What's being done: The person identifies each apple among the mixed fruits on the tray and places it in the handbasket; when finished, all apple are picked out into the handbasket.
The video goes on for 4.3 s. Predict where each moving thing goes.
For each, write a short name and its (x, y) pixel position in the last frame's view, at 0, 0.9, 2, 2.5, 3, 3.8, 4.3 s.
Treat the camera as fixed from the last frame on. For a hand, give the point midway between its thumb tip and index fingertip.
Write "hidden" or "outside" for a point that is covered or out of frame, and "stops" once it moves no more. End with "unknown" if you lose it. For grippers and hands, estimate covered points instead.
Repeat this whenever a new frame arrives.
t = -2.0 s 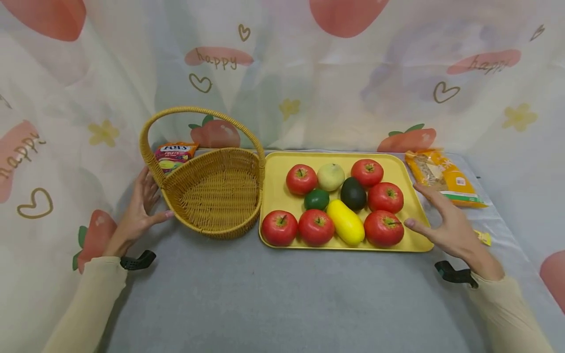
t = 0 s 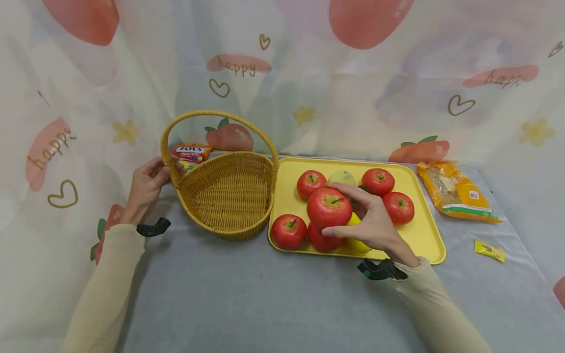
red apple: (329, 209) (232, 189) (212, 179) (214, 179) (215, 180) stops
right hand: (337, 207) (238, 186) (221, 175) (223, 176) (225, 177) (222, 172) (236, 184)

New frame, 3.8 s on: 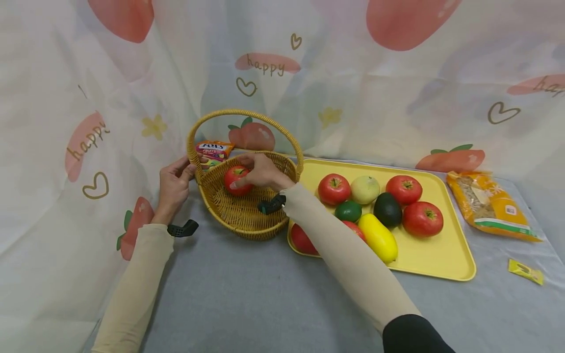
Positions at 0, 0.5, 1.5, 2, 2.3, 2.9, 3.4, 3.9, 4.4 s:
red apple: (423, 220) (423, 220) (423, 220) (423, 220) (424, 219) (428, 220) (413, 209) (389, 204) (358, 200)
right hand: (245, 171) (261, 185) (411, 194) (435, 210) (434, 212) (439, 213) (425, 202) (400, 195) (368, 192)

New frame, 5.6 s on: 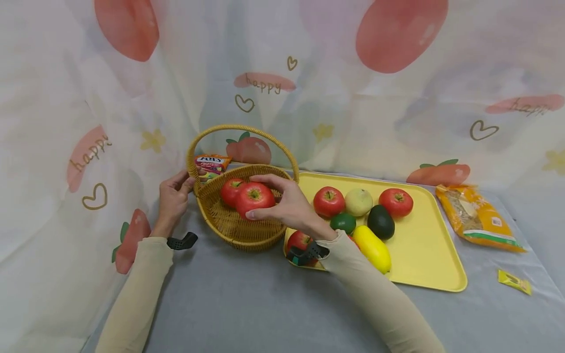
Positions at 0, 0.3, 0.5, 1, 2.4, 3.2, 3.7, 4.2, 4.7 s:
red apple: (255, 200) (249, 193) (249, 188) (259, 185) (263, 189) (269, 191) stops
right hand: (259, 194) (252, 186) (253, 182) (263, 179) (269, 182) (259, 186) (336, 193) (414, 187) (412, 195)

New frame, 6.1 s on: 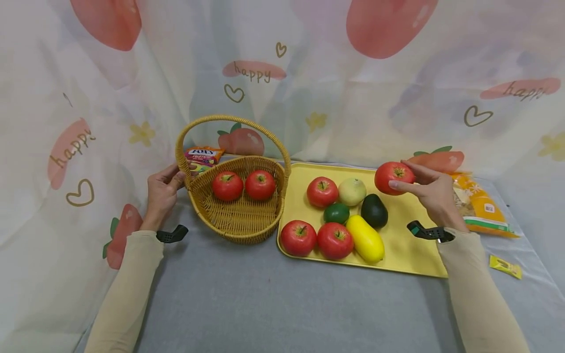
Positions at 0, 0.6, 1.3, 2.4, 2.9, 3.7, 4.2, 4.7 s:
red apple: (394, 178) (369, 181) (333, 189) (257, 202) (229, 200) (220, 205) (220, 210) (223, 213)
right hand: (407, 171) (382, 173) (346, 182) (269, 193) (238, 191) (229, 198) (227, 203) (231, 209)

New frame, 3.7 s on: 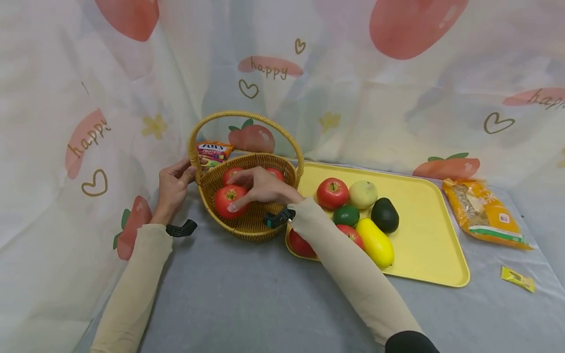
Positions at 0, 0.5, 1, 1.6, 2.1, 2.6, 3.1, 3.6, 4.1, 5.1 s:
red apple: (351, 236) (351, 236) (351, 236) (351, 236) (351, 236) (351, 236) (351, 236) (351, 236) (351, 236) (353, 251)
right hand: (240, 195) (238, 200) (241, 206) (246, 206) (247, 204) (249, 203) (258, 202) (316, 210) (349, 235) (349, 245)

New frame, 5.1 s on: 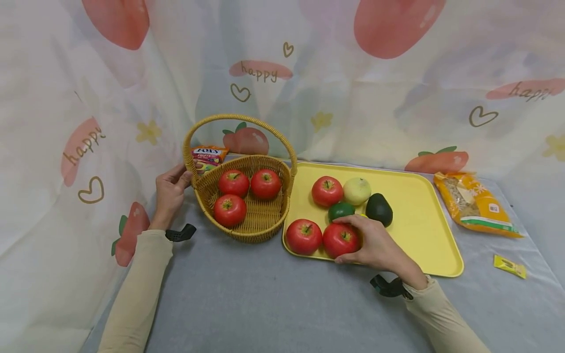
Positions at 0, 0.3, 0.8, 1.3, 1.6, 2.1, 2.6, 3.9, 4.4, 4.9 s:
red apple: (341, 240) (340, 238) (321, 219) (284, 212) (269, 211) (257, 208) (257, 207) (261, 214) stops
right hand: (344, 241) (345, 237) (329, 216) (292, 207) (276, 207) (261, 204) (262, 204) (265, 211) stops

